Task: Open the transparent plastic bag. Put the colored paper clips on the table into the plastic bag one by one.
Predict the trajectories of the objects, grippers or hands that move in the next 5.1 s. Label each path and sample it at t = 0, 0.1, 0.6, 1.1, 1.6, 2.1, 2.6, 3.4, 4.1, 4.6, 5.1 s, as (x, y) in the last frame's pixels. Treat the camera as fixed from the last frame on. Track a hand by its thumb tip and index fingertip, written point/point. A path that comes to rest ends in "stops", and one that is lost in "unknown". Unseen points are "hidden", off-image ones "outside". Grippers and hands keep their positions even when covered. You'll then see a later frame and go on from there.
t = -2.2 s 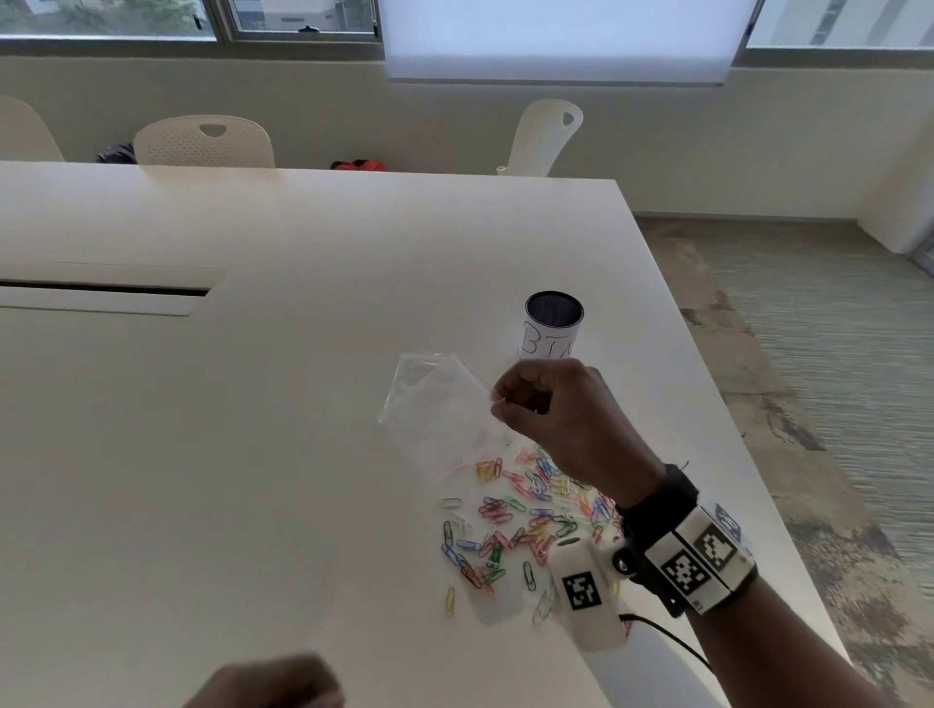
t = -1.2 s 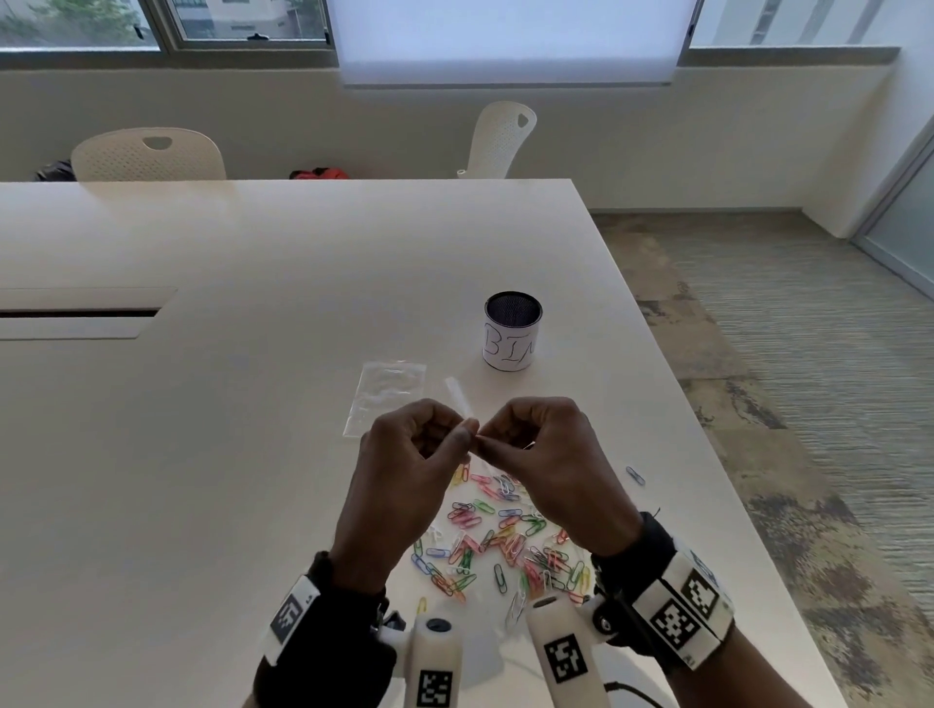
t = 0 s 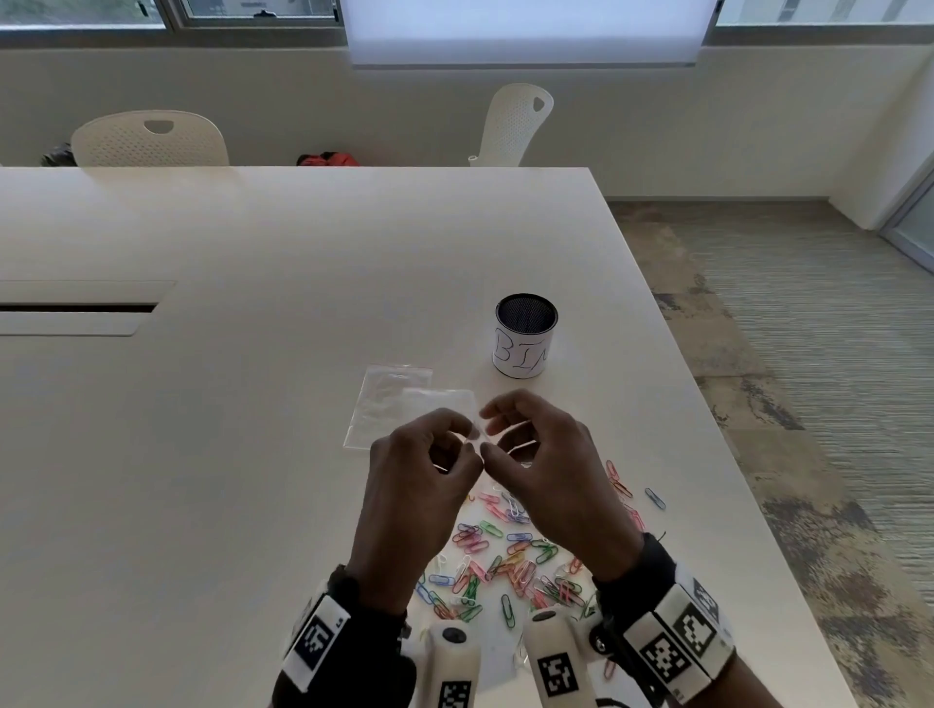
transparent plastic bag: (445, 409) (458, 412) (475, 436) (470, 414) (479, 429) (466, 459) (444, 475) (385, 497) (394, 487) stops
pinch of yellow and orange paper clips: (463, 486) (463, 486) (463, 486) (463, 486) (463, 486) (463, 486) (463, 486) (463, 486) (477, 466) (487, 452) (405, 462)
left hand: (477, 443)/(481, 434) (484, 447)/(485, 448) (466, 450)/(459, 457) (479, 442)/(469, 438) (470, 450)/(462, 453) (503, 539)/(469, 387) (465, 525)/(454, 428) (409, 532)/(393, 467) (414, 519)/(401, 455) stops
right hand: (479, 443)/(482, 426) (479, 433)/(479, 422) (498, 436)/(505, 446) (479, 450)/(499, 433) (500, 436)/(518, 436) (489, 440)/(507, 441) (472, 457)/(488, 448) (448, 504)/(441, 469) (488, 478)/(487, 486) (484, 468)/(481, 461) (398, 476)/(392, 461)

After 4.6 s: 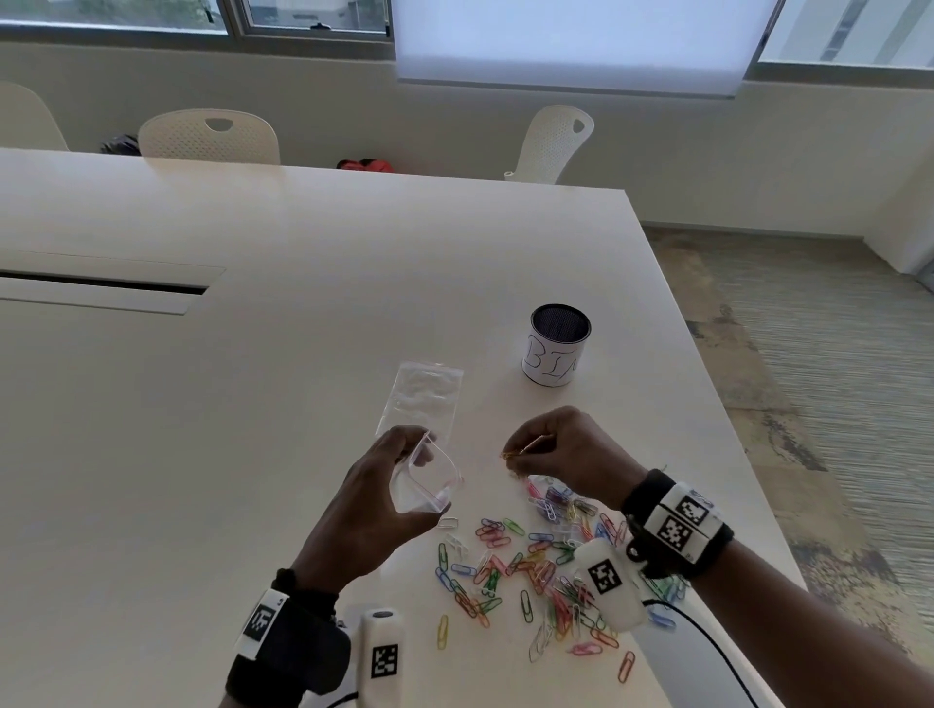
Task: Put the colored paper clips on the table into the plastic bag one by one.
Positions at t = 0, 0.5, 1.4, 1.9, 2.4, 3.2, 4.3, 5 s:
transparent plastic bag: (428, 476) (422, 474) (412, 477) (395, 480) (401, 480) (421, 482) stops
pile of colored paper clips: (543, 562) (543, 562) (543, 562) (552, 542) (536, 576) (538, 570) (538, 570) (575, 541)
pinch of yellow and orange paper clips: (514, 453) (437, 453) hidden hidden hidden hidden hidden hidden
left hand: (445, 508)/(434, 446) (445, 507)/(435, 448) (433, 504)/(417, 448) (421, 508)/(403, 445) (425, 508)/(406, 447) (441, 507)/(426, 452) stops
right hand: (513, 465)/(509, 459) (435, 462)/(431, 447) (473, 474)/(464, 454) (444, 585)/(425, 551) (491, 576)/(463, 536) (508, 505)/(505, 500) (461, 462)/(460, 461) (470, 618)/(455, 608)

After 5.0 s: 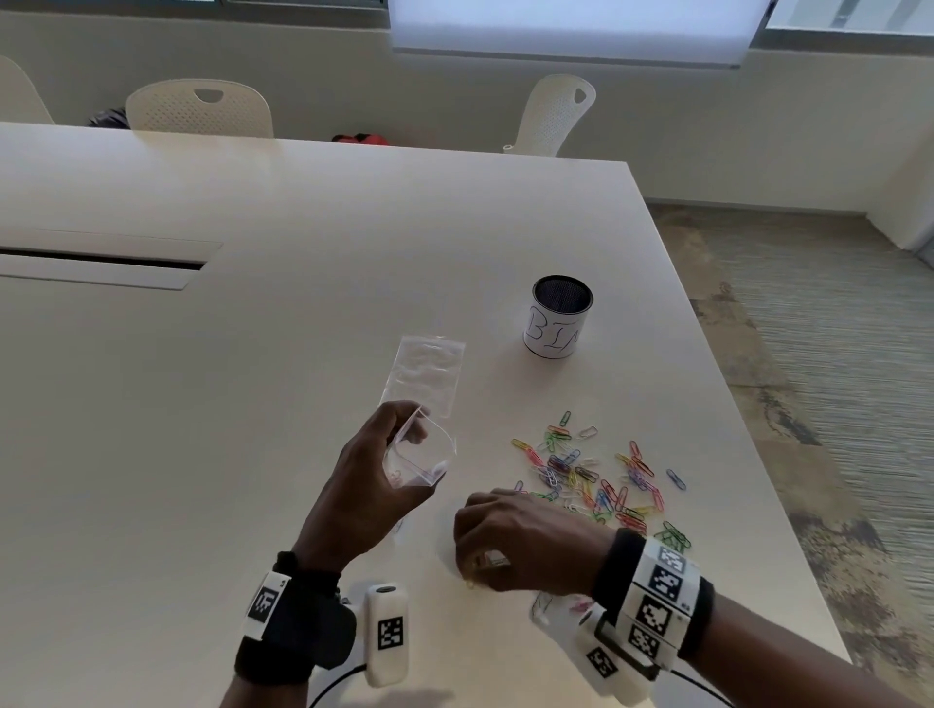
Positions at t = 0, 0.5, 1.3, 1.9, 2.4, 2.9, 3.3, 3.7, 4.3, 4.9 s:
transparent plastic bag: (420, 451) (425, 448) (461, 443) (478, 445) (479, 447) (476, 446) (476, 446) (477, 446) (477, 447) (469, 450)
pile of colored paper clips: (576, 504) (566, 532) (588, 505) stops
small bunch of green and dark paper clips: hidden hidden (540, 482) (507, 436) hidden hidden hidden hidden hidden hidden
small bunch of colored paper clips: hidden hidden hidden hidden hidden (559, 431) (555, 438) (549, 457) (553, 423) (485, 427)
left hand: (440, 476)/(425, 417) (443, 472)/(432, 419) (482, 468)/(469, 414) (497, 475)/(488, 416) (496, 476)/(485, 420) (498, 474)/(486, 416) (494, 471)/(483, 413) (496, 472)/(483, 415) (497, 474)/(483, 417) (489, 478)/(485, 421)
right hand: (475, 577)/(460, 569) (520, 546)/(496, 488) (539, 480)/(535, 475) (511, 436)/(509, 429) (510, 410)/(506, 404) (559, 462)/(565, 398) (540, 481)/(548, 425) (554, 450)/(545, 453) (555, 424)/(557, 419) (493, 432)/(480, 423)

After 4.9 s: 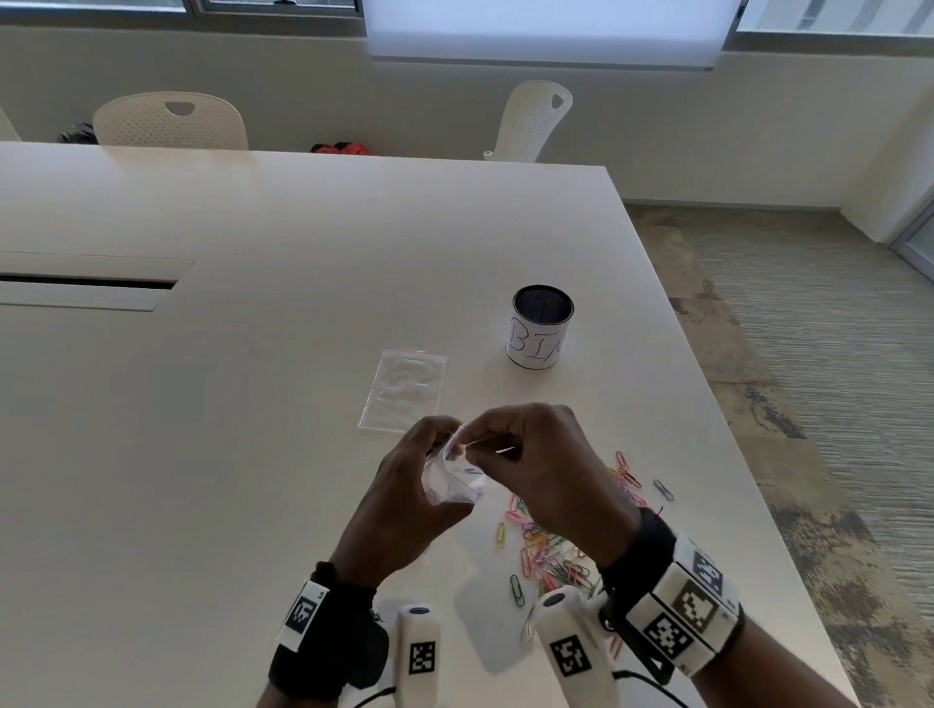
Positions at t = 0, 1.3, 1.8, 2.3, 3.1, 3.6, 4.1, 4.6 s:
transparent plastic bag: (451, 472) (456, 469) (460, 470) (455, 470) (449, 477) (470, 476) stops
pinch of pink paper clips: hidden hidden hidden (538, 490) (461, 461) hidden hidden hidden
pinch of red and pink paper clips: hidden hidden hidden hidden hidden hidden (626, 478) (593, 502)
right hand: (473, 454)/(459, 446) (518, 507)/(510, 479) (529, 507)/(522, 500) (543, 495)/(540, 489) (467, 471)/(452, 456) (570, 461)/(572, 433) (604, 533)/(630, 447) (573, 529)/(570, 495)

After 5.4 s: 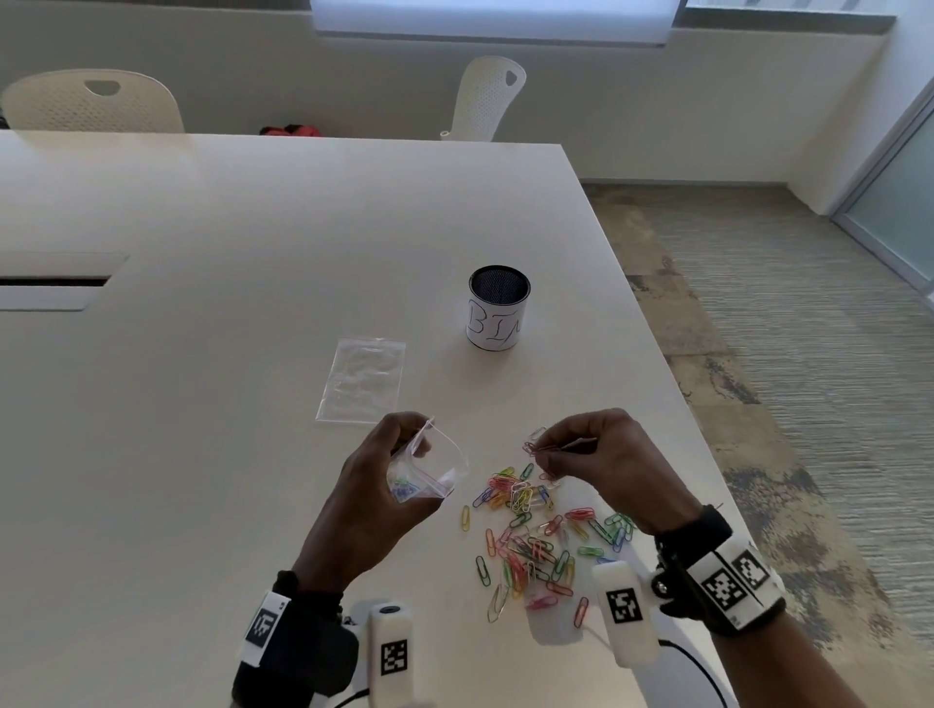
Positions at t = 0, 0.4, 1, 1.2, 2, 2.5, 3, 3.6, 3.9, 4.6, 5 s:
pinch of red and pink paper clips: (533, 447) (470, 424) (440, 464) hidden hidden hidden hidden hidden hidden hidden hidden
small bunch of red and green paper clips: hidden hidden hidden hidden hidden (499, 490) (508, 453) (438, 452) hidden hidden hidden
right hand: (541, 459)/(539, 450) (476, 438)/(472, 421) (441, 449)/(428, 435) (474, 428)/(465, 419) (503, 510)/(479, 471) (493, 481)/(490, 485) (513, 462)/(510, 450) (443, 454)/(435, 442) (428, 467)/(409, 448) (535, 440)/(529, 421) (574, 454)/(557, 435)

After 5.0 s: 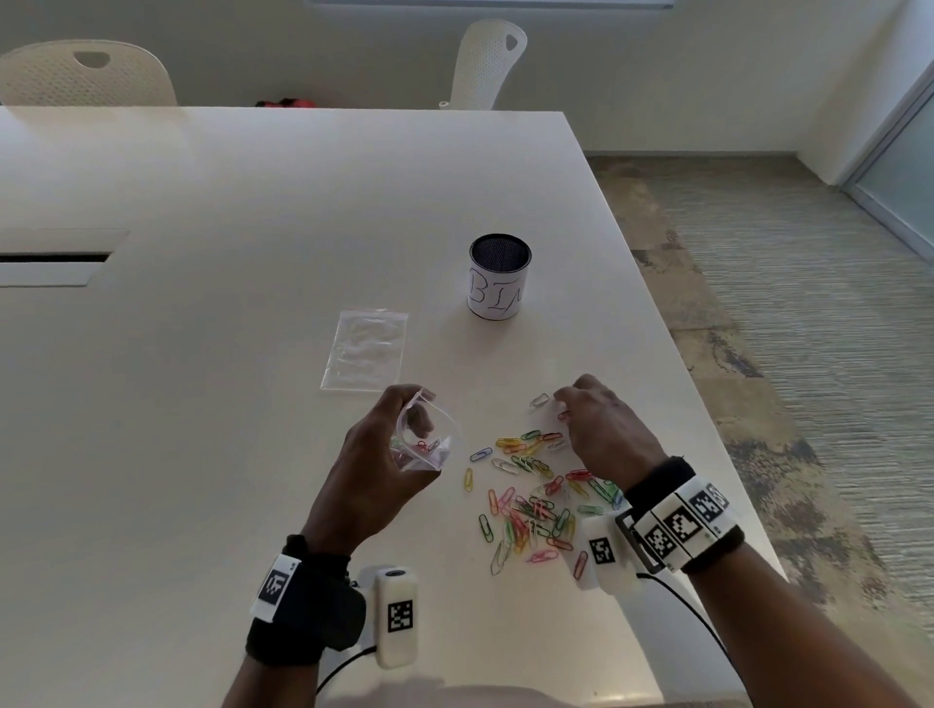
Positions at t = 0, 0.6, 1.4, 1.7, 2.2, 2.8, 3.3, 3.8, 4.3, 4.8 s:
pile of colored paper clips: (536, 499) (536, 499) (536, 499) (536, 499) (536, 499) (536, 499) (536, 499) (520, 525) (532, 511) (536, 512)
small bunch of orange and yellow paper clips: (520, 444) (520, 444) (499, 464) (511, 460) (503, 428) (419, 435) hidden hidden hidden hidden
right hand: (574, 418)/(557, 401) (542, 425)/(518, 418) (508, 455)/(493, 462) (519, 456)/(506, 467) (503, 439)/(507, 431) (423, 433)/(406, 427) (489, 417)/(480, 401) (479, 522)/(464, 493) (503, 494)/(490, 468) (531, 523)/(500, 471)

